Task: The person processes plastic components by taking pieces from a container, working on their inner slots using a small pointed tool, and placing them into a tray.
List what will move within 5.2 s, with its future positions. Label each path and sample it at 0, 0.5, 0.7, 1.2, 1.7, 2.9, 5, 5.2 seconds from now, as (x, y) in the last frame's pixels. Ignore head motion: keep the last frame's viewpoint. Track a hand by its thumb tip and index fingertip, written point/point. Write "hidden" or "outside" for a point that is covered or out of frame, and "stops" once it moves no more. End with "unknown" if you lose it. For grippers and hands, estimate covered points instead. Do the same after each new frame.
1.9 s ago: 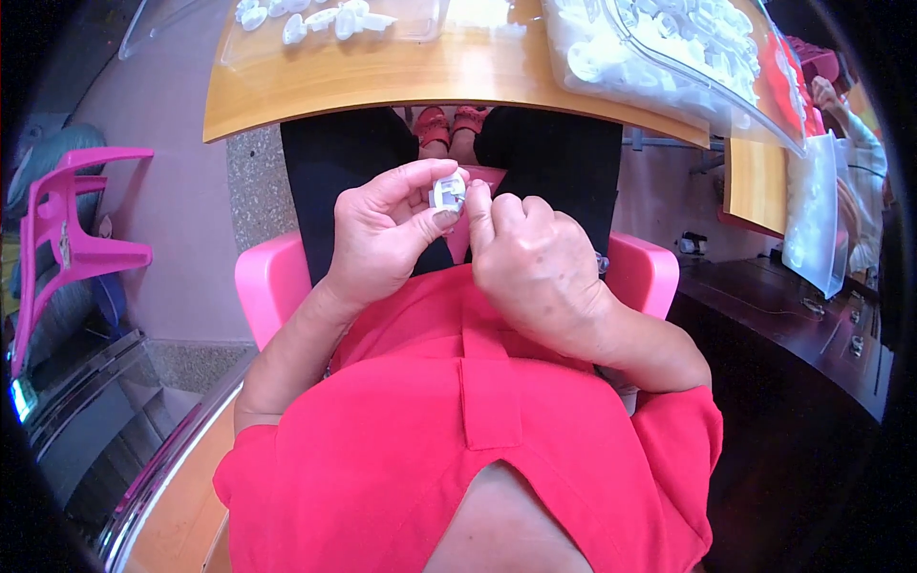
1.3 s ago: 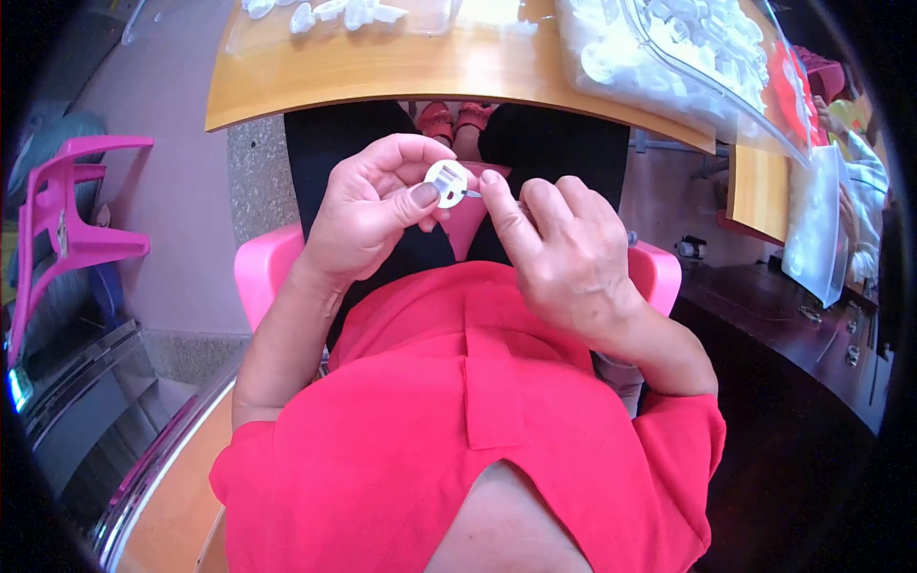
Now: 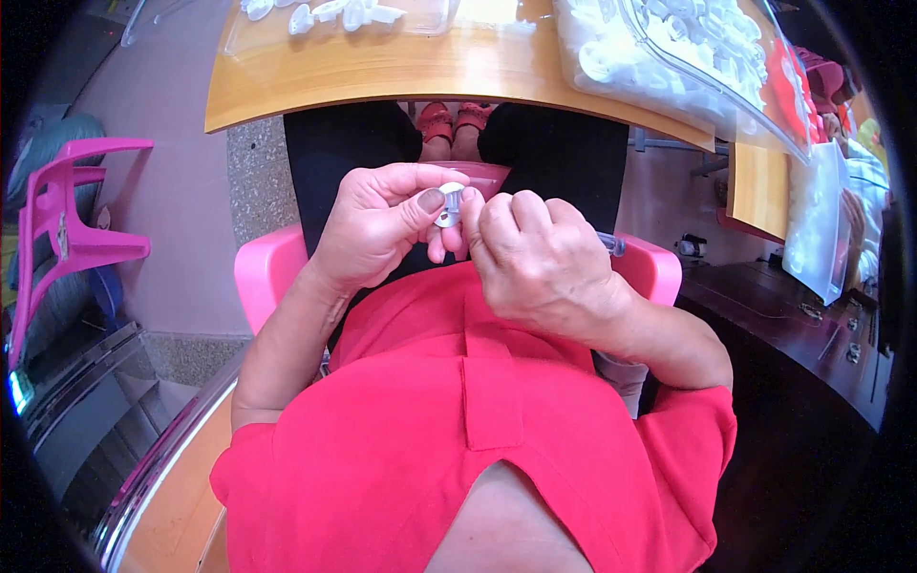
small screwdriver with clear handle: (609, 244) (610, 230) (622, 234) (463, 215) (504, 217) (484, 214) (466, 199) (466, 200)
round white slotted plastic cap: hidden hidden hidden hidden hidden outside (438, 202) (439, 204)
right hand: (491, 240)/(484, 194) (489, 248)/(503, 233) (503, 246)/(498, 212) (505, 253)/(501, 207) (530, 250)/(523, 219) (512, 246)/(504, 230) (501, 254)/(470, 197) (502, 252)/(471, 197)

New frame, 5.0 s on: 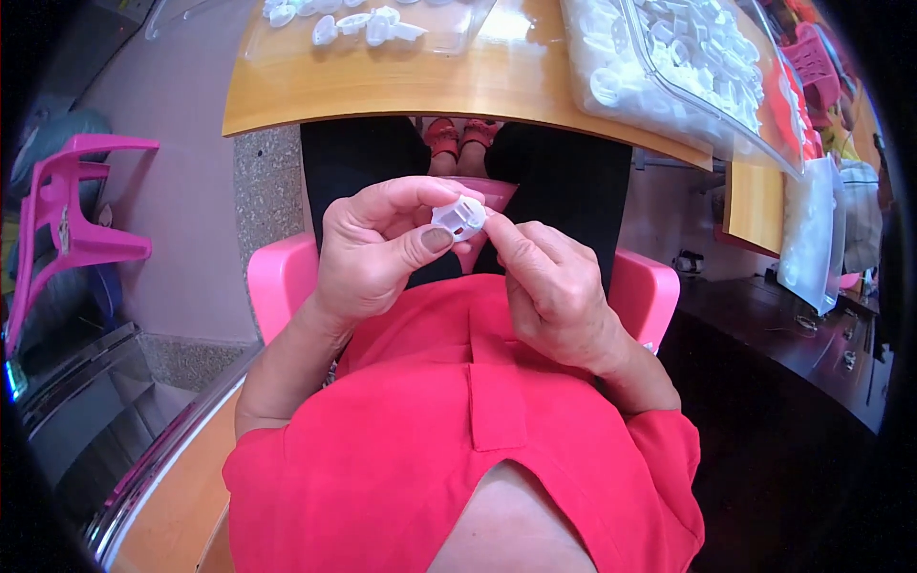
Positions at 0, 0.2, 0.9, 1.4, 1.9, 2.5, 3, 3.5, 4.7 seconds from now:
small screwdriver with clear handle: (483, 215) (483, 216) (483, 209) (486, 207) (483, 209) (627, 261) (481, 214) (476, 210) (581, 275)
left hand: (443, 241)/(452, 195) (448, 244)/(456, 195) (437, 215)/(454, 186) (439, 214)/(455, 182) (447, 218)/(457, 183) (454, 235)/(463, 211) (452, 222)/(466, 179) (447, 222)/(456, 171) (461, 212)/(465, 185)
right hand: (514, 267)/(488, 214) (514, 266)/(489, 213) (511, 248)/(479, 199) (518, 251)/(501, 197) (508, 254)/(499, 197) (512, 254)/(507, 218) (517, 255)/(506, 223) (498, 257)/(486, 206) (484, 238)/(496, 221)

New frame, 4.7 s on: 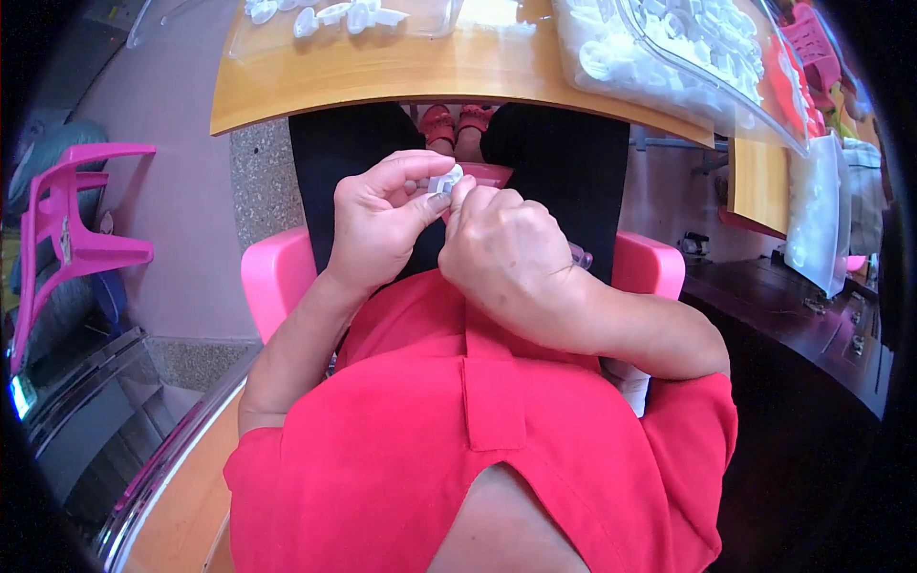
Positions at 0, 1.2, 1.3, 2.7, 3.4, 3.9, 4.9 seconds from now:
small screwdriver with clear handle: (579, 256) (601, 223) (602, 224) (462, 193) (466, 185) (476, 193) (617, 223)
round white slotted plastic cap: (444, 183) (443, 204) (444, 207) (445, 189) (447, 179) (451, 177) (463, 193)
left hand: (450, 196)/(453, 167) (432, 192)/(450, 183) (432, 194)/(450, 186) (422, 186)/(442, 166) (420, 172)/(443, 153) (424, 175)/(442, 154) (446, 189)/(462, 174)
right hand: (476, 221)/(487, 203) (476, 244)/(491, 228) (477, 245)/(492, 229) (488, 229)/(496, 217) (482, 220)/(494, 202) (505, 232)/(509, 217) (494, 237)/(502, 217)

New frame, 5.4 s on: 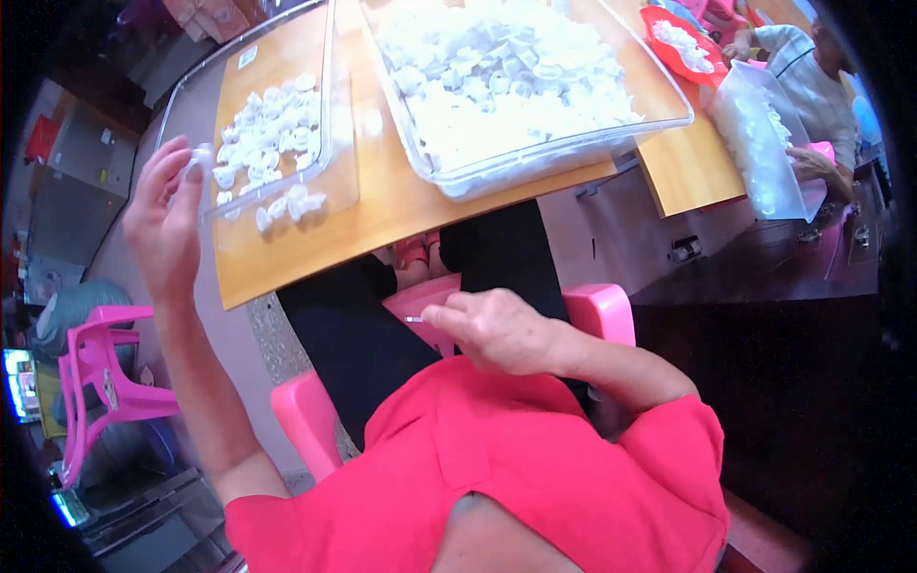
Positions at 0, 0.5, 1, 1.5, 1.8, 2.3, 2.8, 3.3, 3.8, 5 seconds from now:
small screwdriver with clear handle: (417, 319) (432, 326) (434, 327) (400, 282) (392, 298) (408, 331) (405, 328) (395, 318) (401, 313) (394, 320)
round white slotted plastic cap: hidden hidden (456, 82) (394, 303) (390, 324) (384, 327) stops
left hand: (196, 170)/(189, 150) (430, 108)/(448, 114) (450, 83)/(466, 48) (380, 306)/(387, 281) (371, 328)/(379, 300) (373, 342)/(376, 305) stops
right hand: (456, 332)/(442, 319) (464, 340)/(449, 328) (466, 340)/(460, 335) (420, 308)/(401, 287) (421, 320)/(399, 300) (445, 349)/(408, 321) (442, 348)/(404, 319) (431, 343)/(391, 311) (448, 329)/(401, 302) (424, 339)/(408, 305)

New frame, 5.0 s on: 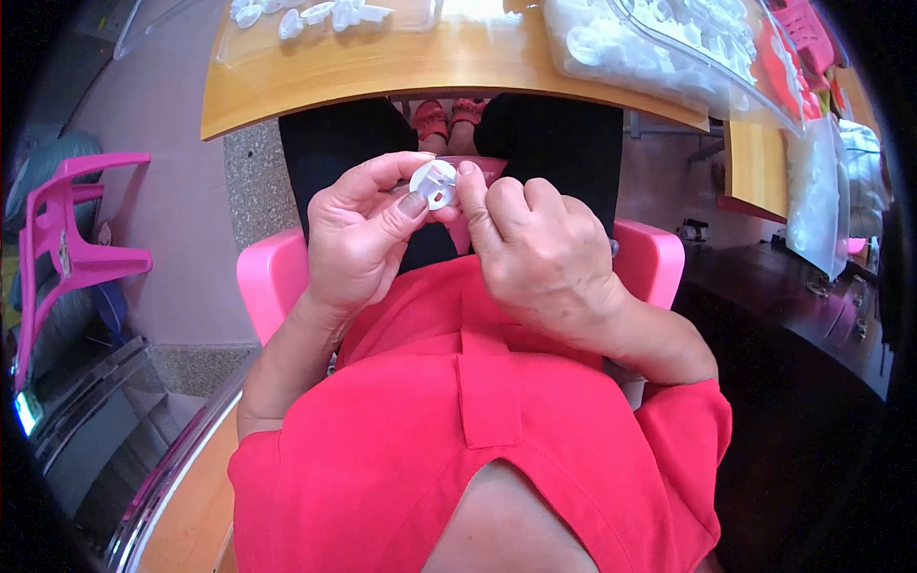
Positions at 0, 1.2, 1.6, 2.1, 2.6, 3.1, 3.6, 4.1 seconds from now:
small screwdriver with clear handle: (453, 185) (452, 176) (447, 184) (593, 250) (453, 175) (493, 196) (607, 217) (461, 177)
left hand: (415, 198)/(428, 155) (439, 200)/(426, 144) (432, 197)/(422, 145) (441, 201)/(437, 157) (416, 185)/(421, 141) (420, 190)/(441, 157) (427, 191)/(444, 165) (401, 170)/(430, 145)
right hand: (486, 223)/(480, 170) (488, 234)/(469, 168) (479, 230)/(463, 168) (473, 214)/(478, 180) (510, 206)/(473, 154) (499, 221)/(468, 169) (480, 228)/(481, 195) (510, 213)/(488, 165)

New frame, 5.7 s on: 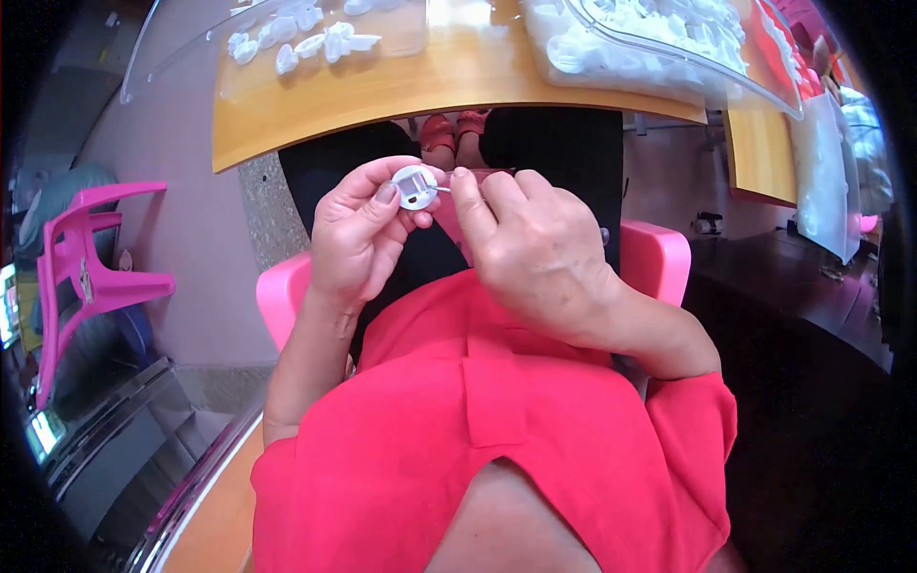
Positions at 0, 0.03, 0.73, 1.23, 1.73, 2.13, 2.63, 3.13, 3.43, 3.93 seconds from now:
small screwdriver with clear handle: (443, 189) (443, 188) (499, 174) (504, 160) (501, 162) (499, 163) (539, 103) (497, 102) (486, 98) (471, 138)
round white slotted plastic cap: (414, 188) (414, 186) (163, 11) hidden hidden hidden hidden hidden hidden hidden
round white slotted plastic cap: hidden hidden hidden hidden hidden hidden (476, 79) (464, 134) (441, 121) (416, 129)
left hand: (391, 183)/(417, 159) (392, 184)/(418, 160) (161, 35)/outside outside outside outside (479, 116)/(476, 27) (456, 147)/(472, 88) (439, 150)/(432, 96) (417, 158)/(413, 94)
right hand: (484, 219)/(476, 173) (478, 219)/(475, 175) (532, 207)/(525, 184) (523, 186)/(524, 173) (523, 180)/(520, 158) (516, 191)/(516, 176) (555, 122)/(530, 104) (493, 130)/(467, 119) (462, 122)/(444, 106) (502, 159)/(477, 105)

